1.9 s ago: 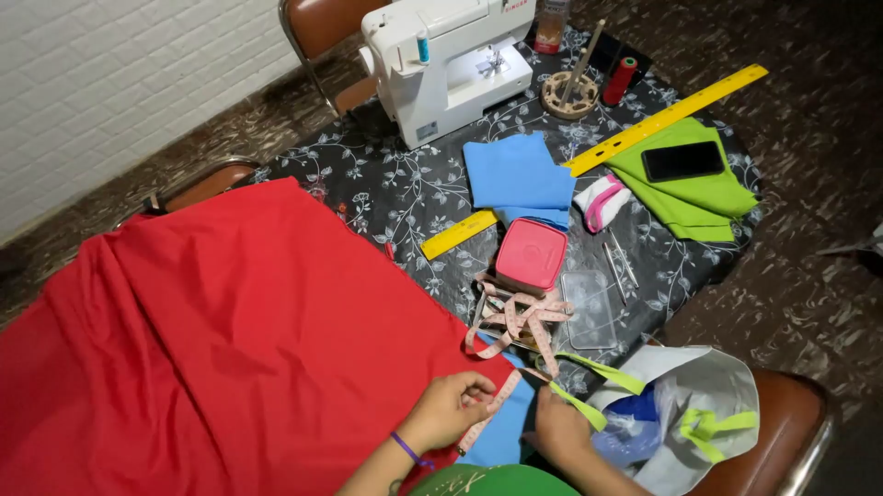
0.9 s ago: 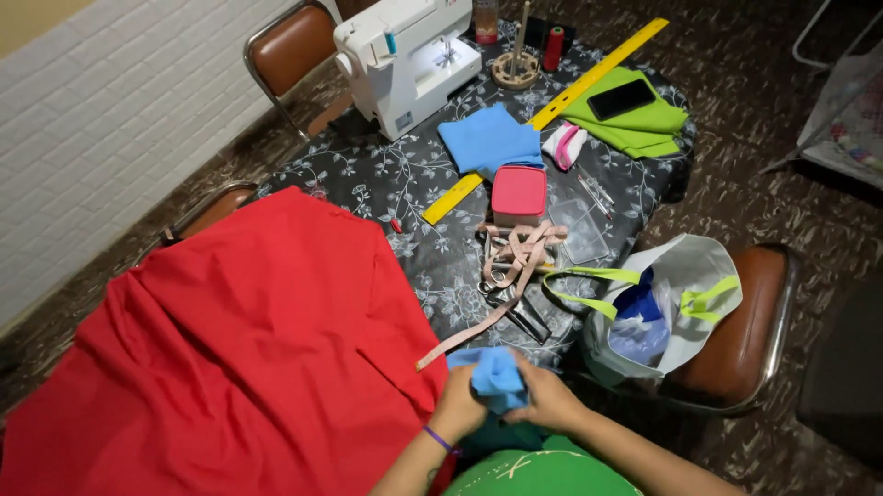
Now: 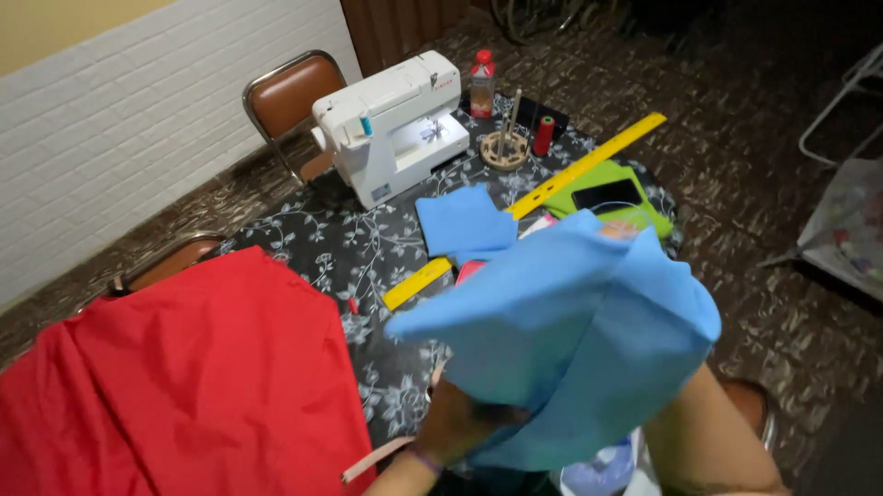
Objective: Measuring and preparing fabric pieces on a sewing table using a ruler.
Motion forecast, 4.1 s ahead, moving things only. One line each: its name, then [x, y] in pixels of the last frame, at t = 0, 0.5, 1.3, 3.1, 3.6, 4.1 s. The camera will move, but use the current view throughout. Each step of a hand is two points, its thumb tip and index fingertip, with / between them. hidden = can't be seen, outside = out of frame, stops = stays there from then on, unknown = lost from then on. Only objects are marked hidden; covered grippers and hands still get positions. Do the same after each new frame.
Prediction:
long yellow ruler: [533, 201] [533, 201] [534, 206] hidden hidden [564, 293]
large red fabric: [193, 386] [193, 386] [193, 386] [203, 479] [219, 495] [227, 495]
loose light blue fabric piece: [579, 338] [519, 291] [515, 327] stops
left hand: [527, 421]/[485, 339] [499, 224]/[519, 207] [410, 306]/[405, 279] [327, 461]/[294, 492] [507, 448]/[510, 422] outside/[281, 487]
right hand: [623, 260]/[549, 259] [564, 280]/[541, 267] [587, 269]/[595, 280] unknown

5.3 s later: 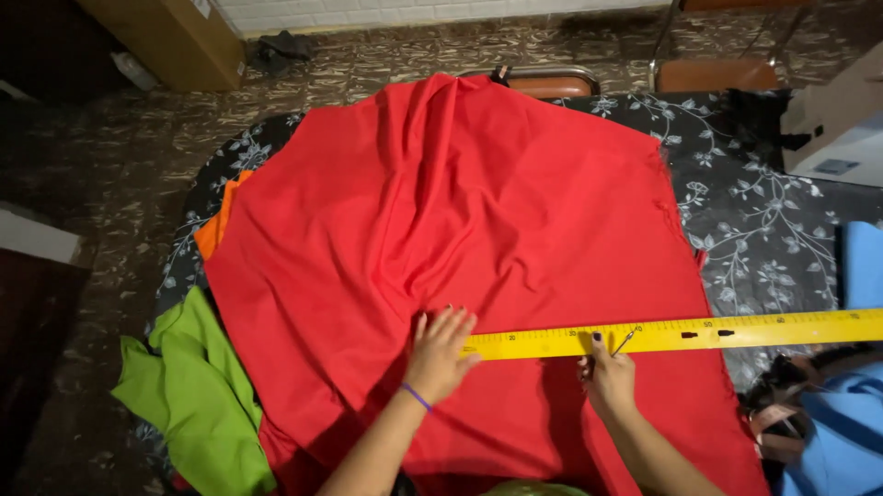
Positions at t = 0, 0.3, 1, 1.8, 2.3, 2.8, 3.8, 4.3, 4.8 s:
long yellow ruler: [676, 335] [684, 324] [660, 316] [653, 304] [654, 309] [653, 302] stops
large red fabric: [462, 276] [464, 268] [476, 238] stops
thin silver pen: [618, 349] [630, 337] [605, 330] [601, 321] [616, 322] [634, 319] [638, 318] stops
left hand: [481, 355]/[473, 317] [452, 346]/[418, 304] [459, 346]/[432, 306] [438, 321]/[410, 295] [440, 322]/[408, 295] [440, 321]/[406, 299] [440, 326]/[412, 295] stops
right hand: [596, 333]/[593, 356] [612, 320]/[608, 341] [590, 309]/[588, 327] [580, 312]/[585, 321] [600, 330]/[614, 322] [619, 317]/[627, 294] [624, 318]/[642, 292] [621, 317]/[642, 301] [622, 316]/[646, 300]

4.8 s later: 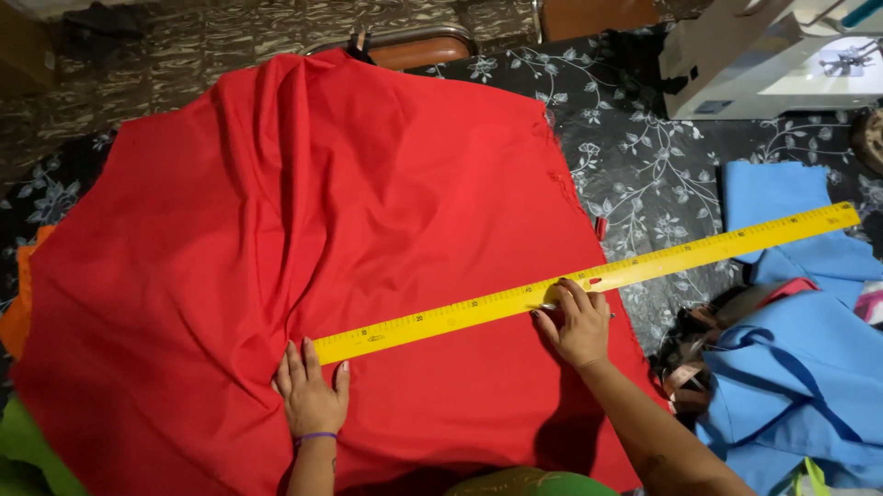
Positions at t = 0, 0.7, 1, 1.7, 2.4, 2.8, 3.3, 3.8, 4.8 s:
left hand: [344, 365]/[305, 339] [345, 365]/[305, 339] [346, 364]/[306, 338] [342, 366]/[317, 346] [342, 367]/[324, 344] [342, 368]/[323, 346] [375, 369]/[363, 342] [414, 382]/[388, 341] [416, 385]/[387, 340]

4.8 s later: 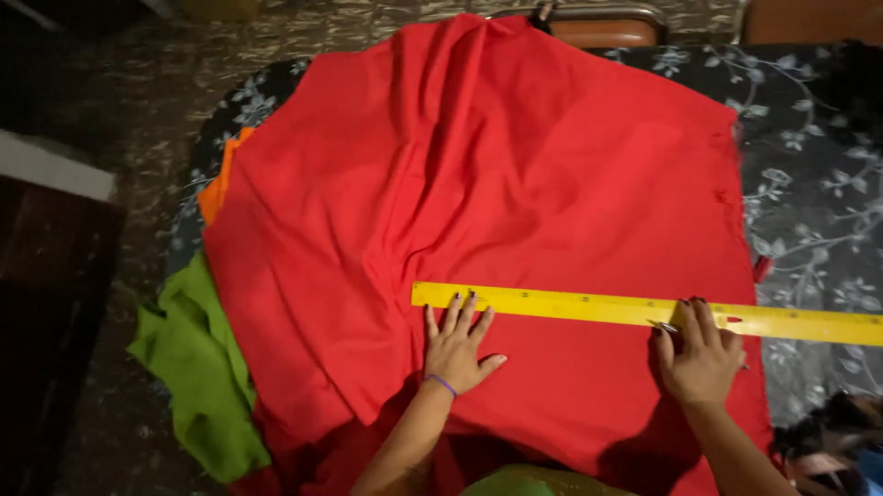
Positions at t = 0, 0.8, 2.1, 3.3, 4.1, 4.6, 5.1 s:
thin silver pen: [672, 329] [673, 326] [435, 274] [555, 280] [774, 298] [761, 291] [759, 299]
right hand: [661, 332]/[684, 303] [664, 329]/[682, 301] [440, 273]/[440, 282] [554, 288]/[564, 294] [782, 322]/[768, 294] [770, 326]/[749, 299] [774, 326]/[754, 299]

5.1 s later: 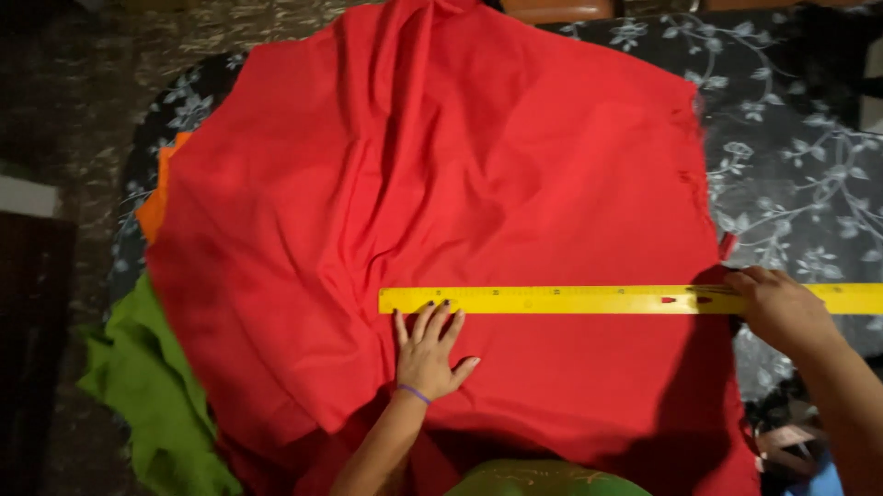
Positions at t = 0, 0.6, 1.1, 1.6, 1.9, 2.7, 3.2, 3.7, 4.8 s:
thin silver pen: [731, 276] [734, 277] [765, 288] [762, 286] [760, 285] [758, 279] [603, 275] [674, 277] [703, 266]
right hand: [747, 302]/[727, 275] [751, 303]/[738, 272] [749, 314]/[781, 278] [756, 314]/[756, 276] [759, 313]/[756, 275] [767, 300]/[754, 269] [616, 279]/[602, 280] [699, 283]/[675, 279] [724, 279]/[721, 272]

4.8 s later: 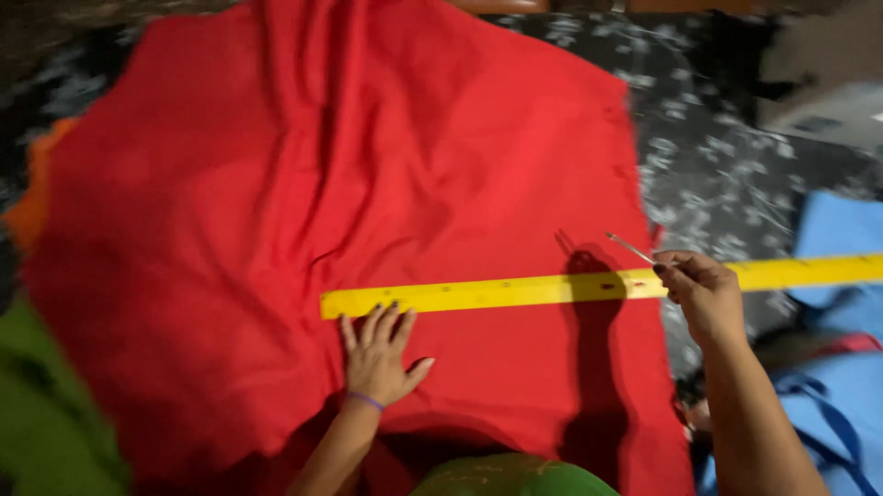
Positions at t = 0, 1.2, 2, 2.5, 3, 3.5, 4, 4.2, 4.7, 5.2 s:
thin silver pen: [643, 256] [388, 282] [623, 287] [624, 282] [622, 278] [535, 279] [569, 277] [623, 272] [605, 277] [679, 266]
right hand: [661, 268]/[658, 262] [390, 280]/[377, 274] [613, 316]/[611, 270] [613, 308]/[612, 270] [631, 275]/[612, 268] [545, 273]/[536, 278] [572, 268]/[571, 276] [650, 264]/[642, 272] [624, 265]/[607, 289] [685, 262]/[686, 257]

